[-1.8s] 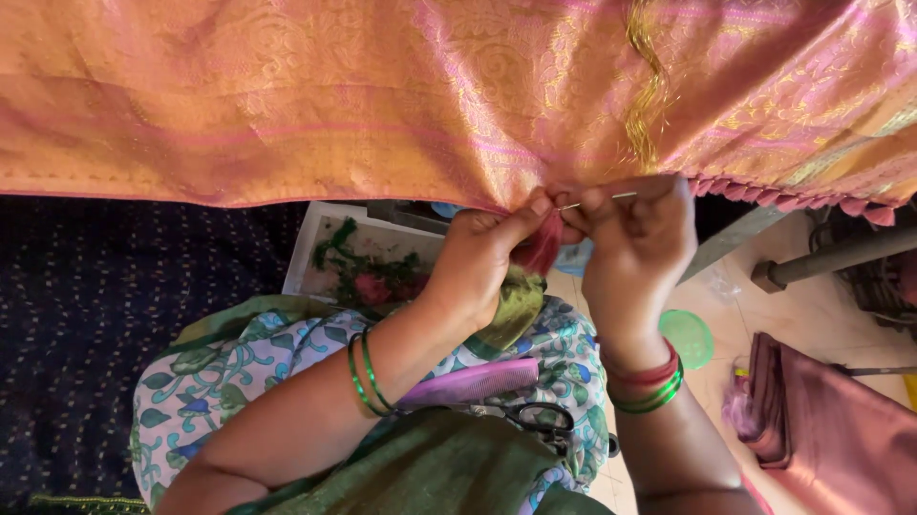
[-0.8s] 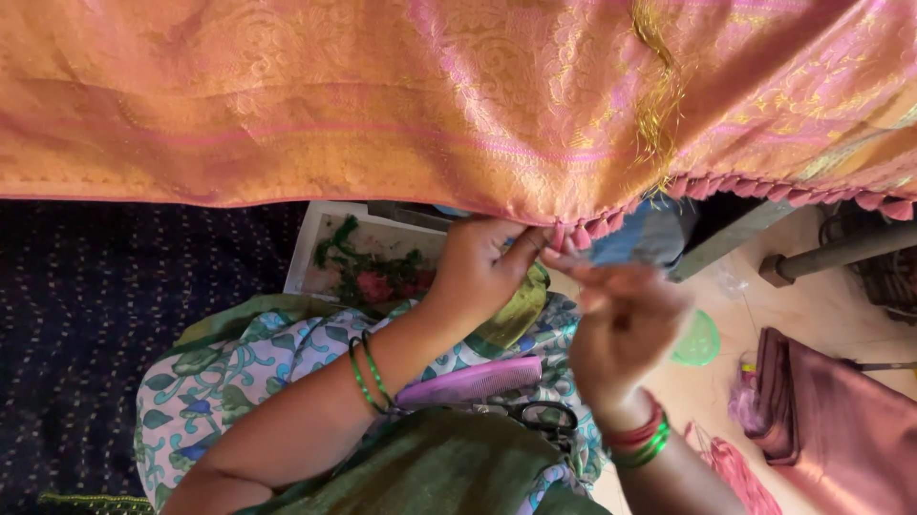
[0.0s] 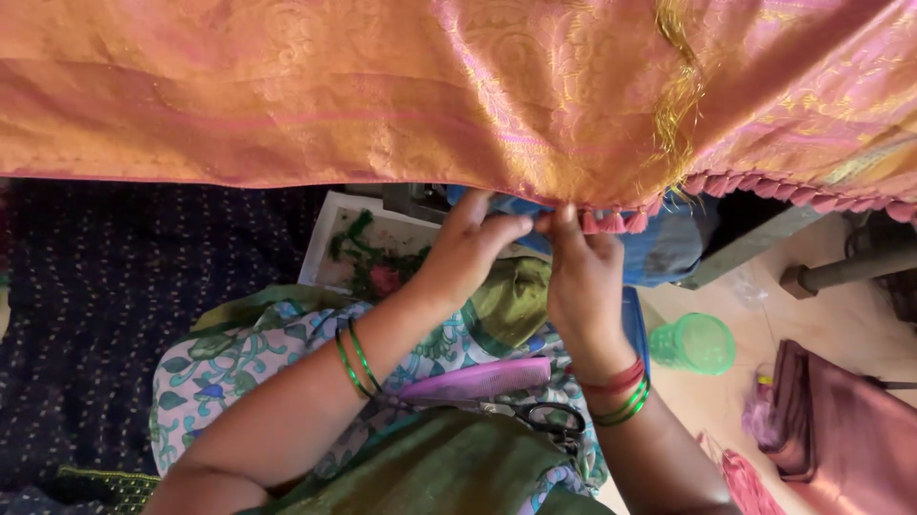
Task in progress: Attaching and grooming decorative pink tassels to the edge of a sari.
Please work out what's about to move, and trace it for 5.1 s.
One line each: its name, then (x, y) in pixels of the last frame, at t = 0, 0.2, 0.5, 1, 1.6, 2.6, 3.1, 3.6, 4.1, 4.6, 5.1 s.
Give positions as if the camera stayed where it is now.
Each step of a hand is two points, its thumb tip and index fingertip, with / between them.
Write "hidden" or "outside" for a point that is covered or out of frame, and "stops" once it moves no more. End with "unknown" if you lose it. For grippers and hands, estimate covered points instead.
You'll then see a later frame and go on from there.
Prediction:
orange and pink silk sari: (490, 93) (486, 92) (485, 100) (491, 96) (511, 99) (494, 142) (500, 145) (485, 126) (501, 78) (493, 78) (495, 86)
pink comb: (476, 381) (476, 381) (476, 381) (476, 381) (476, 381) (476, 381) (468, 375) (589, 282) (641, 265) (636, 222) (618, 275)
sewing needle: hidden hidden hidden (552, 241) (571, 275) hidden hidden hidden (528, 243) (519, 248) hidden
pink thread tassel: hidden hidden hidden (555, 216) (574, 238) (563, 217) (558, 206) (547, 194) (542, 216) (536, 218) (531, 221)
left hand: (526, 210)/(527, 179) (556, 202)/(561, 204) (547, 219)/(545, 209) (561, 187)/(567, 187) (560, 220)/(576, 204) (554, 195)/(554, 184) (569, 189)/(571, 186) (558, 179)/(562, 174) (553, 186)/(566, 182) (549, 188)/(553, 189) (550, 195)/(559, 198)
right hand: (566, 210)/(558, 203) (556, 223)/(541, 215) (569, 201)/(571, 167) (569, 239)/(544, 236) (580, 289)/(562, 294) (560, 213)/(554, 204) (498, 377)/(487, 349) (634, 309)/(633, 301) (659, 258)/(644, 244) (662, 251)/(635, 225) (650, 269)/(631, 250)

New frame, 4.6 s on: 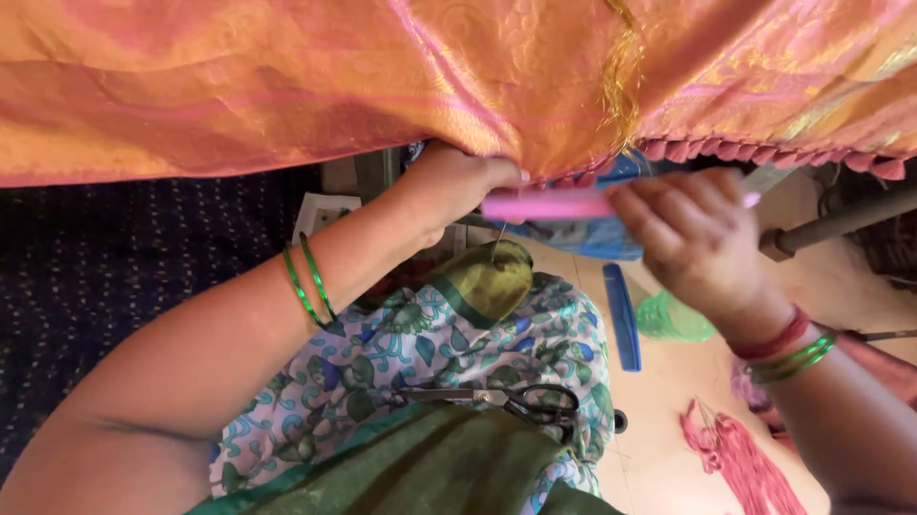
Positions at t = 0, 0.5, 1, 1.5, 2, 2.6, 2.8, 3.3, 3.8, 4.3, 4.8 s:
orange and pink silk sari: (458, 69) (461, 76) (465, 74) (463, 77) (477, 90) (475, 71) (473, 68) (453, 68) (451, 88) (452, 89) (458, 95)
pink comb: (609, 205) (596, 259) (606, 204) (477, 393) stops
sewing needle: (499, 239) hidden hidden hidden hidden hidden (527, 236) hidden hidden hidden hidden
pink thread tassel: (513, 208) (508, 211) (515, 218) (523, 200) hidden hidden hidden hidden (527, 212) (533, 217) (533, 223)
gold thread strand: hidden hidden hidden hidden hidden hidden (647, 146) (536, 202) (525, 203) (515, 205) (524, 208)
left hand: (523, 176)/(528, 177) (525, 183)/(534, 186) (526, 180)/(525, 193) (522, 211)/(533, 214) (529, 224)/(519, 202) (533, 205)/(546, 208) (532, 202)/(543, 196) (524, 201)/(535, 203) (517, 191)/(529, 196) (522, 195)/(537, 201) (531, 200)/(541, 204)
right hand: (639, 231)/(611, 208) (628, 250)/(608, 232) (628, 233)/(604, 211) (524, 344)/(513, 325) (547, 210)/(533, 208) (705, 178)/(706, 196) (683, 130)/(683, 128) (546, 277)/(547, 269) (719, 255)/(704, 253) (547, 278)/(551, 215) (604, 247)/(600, 238)

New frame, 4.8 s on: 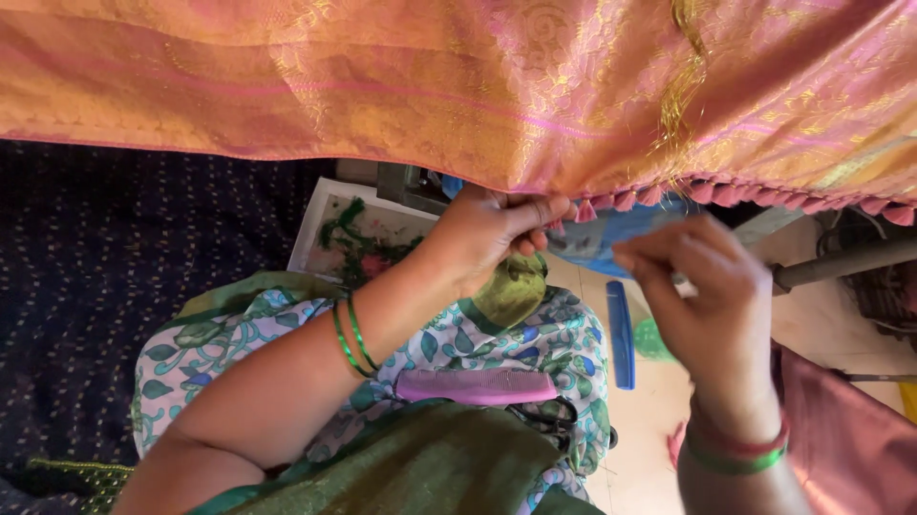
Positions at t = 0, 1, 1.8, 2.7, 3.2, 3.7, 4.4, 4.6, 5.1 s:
orange and pink silk sari: (494, 86) (486, 47) (500, 69) (493, 66) (504, 64) (512, 68) (510, 76) (512, 78) (518, 88)
pink thread tassel: (556, 223) (547, 173) hidden hidden hidden (535, 206) (568, 202) (563, 208) (557, 202)
left hand: (557, 200)/(565, 205) (534, 182)/(538, 167) (542, 213)/(546, 206) (541, 217)/(546, 214) (541, 213)/(544, 205) (548, 211)/(550, 202) (553, 215)/(539, 210) (529, 158)/(526, 191) (544, 199)/(534, 189)
right hand: (629, 253)/(627, 244) (550, 155)/(539, 146) (608, 251)/(585, 238) (582, 223)/(581, 210) (551, 187)/(523, 171) (571, 160)/(573, 144) (573, 200)/(566, 197) stops

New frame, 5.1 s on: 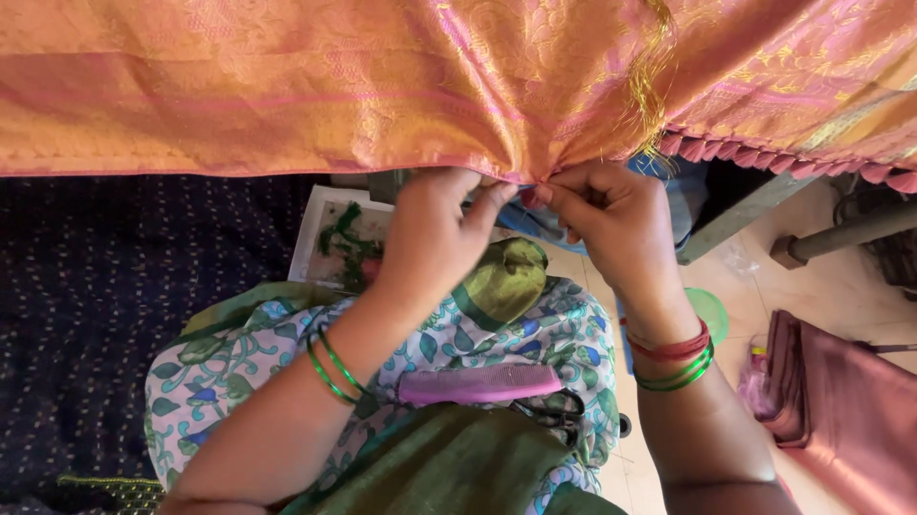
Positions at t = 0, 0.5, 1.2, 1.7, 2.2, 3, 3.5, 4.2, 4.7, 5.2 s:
orange and pink silk sari: (480, 83) (483, 78) (475, 83) (477, 88) (473, 80) (481, 86) (482, 82) (473, 66) (471, 66) (464, 64)
gold thread strand: hidden hidden hidden hidden hidden hidden (538, 229) (530, 200) (550, 196) (526, 173)
left hand: (515, 196)/(504, 186) (521, 202)/(525, 185) (524, 221)/(513, 220) (534, 222)/(533, 212) (523, 215)/(518, 214) (529, 243)/(529, 234) (538, 255)/(527, 240) (507, 189)/(497, 190) (523, 191)/(524, 192) (510, 195)/(511, 186)
right hand: (545, 193)/(545, 191) (541, 194)/(542, 192) (538, 191)/(542, 187) (566, 231)/(554, 217) (544, 217)/(525, 196) (564, 165)/(567, 166) (549, 222)/(551, 215) (576, 223)/(541, 201) (559, 217)/(550, 204) (538, 185)/(545, 161)

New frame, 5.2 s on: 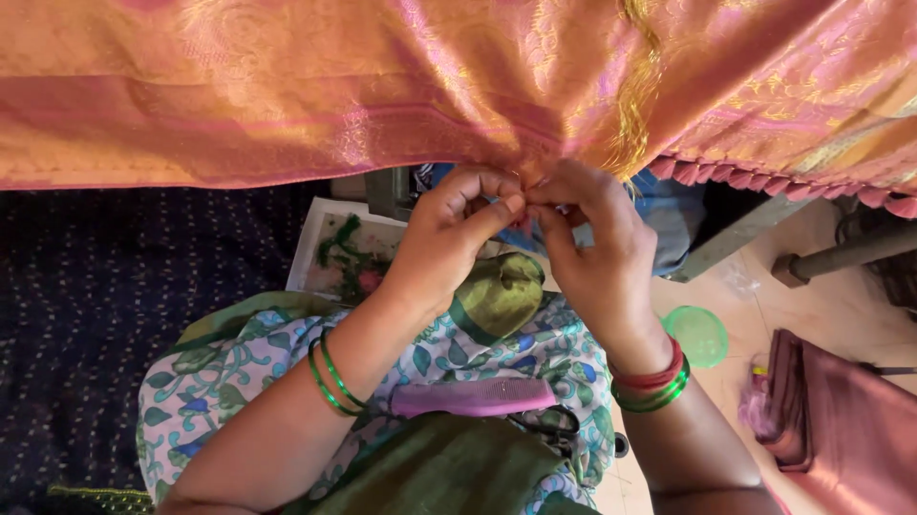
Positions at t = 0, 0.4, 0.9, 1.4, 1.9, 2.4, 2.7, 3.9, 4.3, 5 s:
orange and pink silk sari: (473, 83) (475, 83) (482, 76) (477, 81) (496, 127) (512, 158) (509, 147) (472, 110) (471, 111) (464, 115)
black-handled scissors: (540, 422) (540, 422) (540, 422) (540, 422) (540, 422) (518, 425) (518, 428) (596, 292) (598, 289) (663, 265)
pink thread tassel: (524, 220) (526, 222) (527, 223) (528, 225) (526, 198) (530, 178) (546, 179) (520, 189) (504, 184) (509, 204)
gold thread strand: (530, 187) (532, 196) (534, 206) (536, 216) (532, 213) (525, 189) (521, 172) (498, 189) hidden hidden
left hand: (514, 208)/(515, 200) (527, 211)/(514, 196) (548, 230)/(543, 221) (502, 185)/(498, 188) (524, 236)/(526, 231) (516, 204)/(510, 203) (512, 172)/(520, 179) (481, 201)/(474, 209) (475, 180)/(478, 187) (522, 181)/(527, 162)
right hand: (542, 199)/(550, 176) (549, 206)/(544, 190) (573, 223)/(567, 214) (565, 217)/(571, 209) (532, 272)/(523, 269) (576, 476)/(560, 444) (566, 464)/(548, 427) (628, 370)/(639, 375) (623, 373)/(644, 369) (686, 350)/(722, 315)

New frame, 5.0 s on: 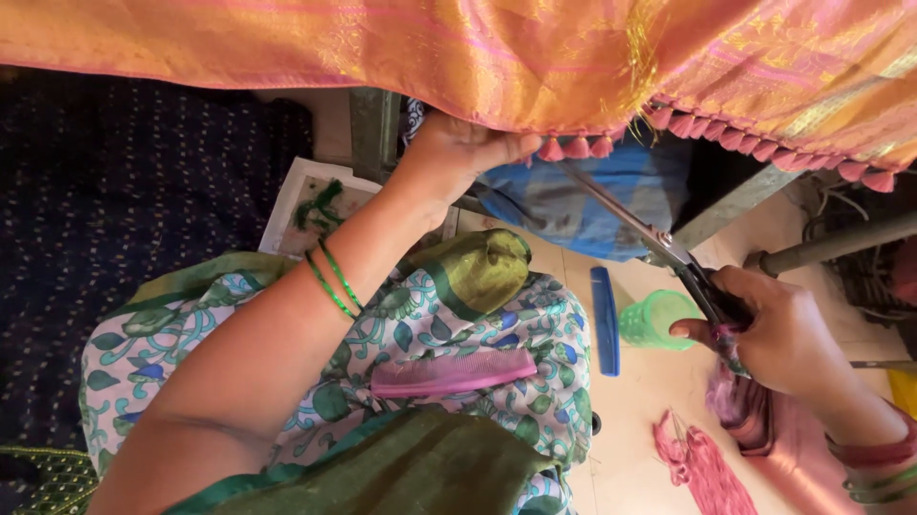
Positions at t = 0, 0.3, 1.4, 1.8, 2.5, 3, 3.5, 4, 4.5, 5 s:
black-handled scissors: (663, 245) (676, 238) (623, 193) (615, 195) (542, 348) (486, 382) stops
sewing needle: hidden hidden (502, 198) (498, 200) (412, 239) (415, 242) (418, 245) (407, 252) (418, 247) hidden
left hand: (532, 144)/(539, 125) (534, 136)/(546, 137) (515, 159)/(528, 166) (515, 162)/(525, 169) (422, 210)/(432, 213) (411, 219)/(425, 217) (373, 218)/(380, 222) (375, 206)/(383, 210) (367, 205)/(373, 215) (434, 151)/(441, 109)
right hand: (679, 330)/(716, 298) (680, 324)/(726, 290) (646, 272)/(700, 241) (656, 267)/(693, 244) (574, 387)/(580, 365) (416, 255)/(410, 242) (420, 241)/(408, 246) (403, 262)/(402, 246) (422, 271)/(442, 204) (697, 315)/(691, 307)

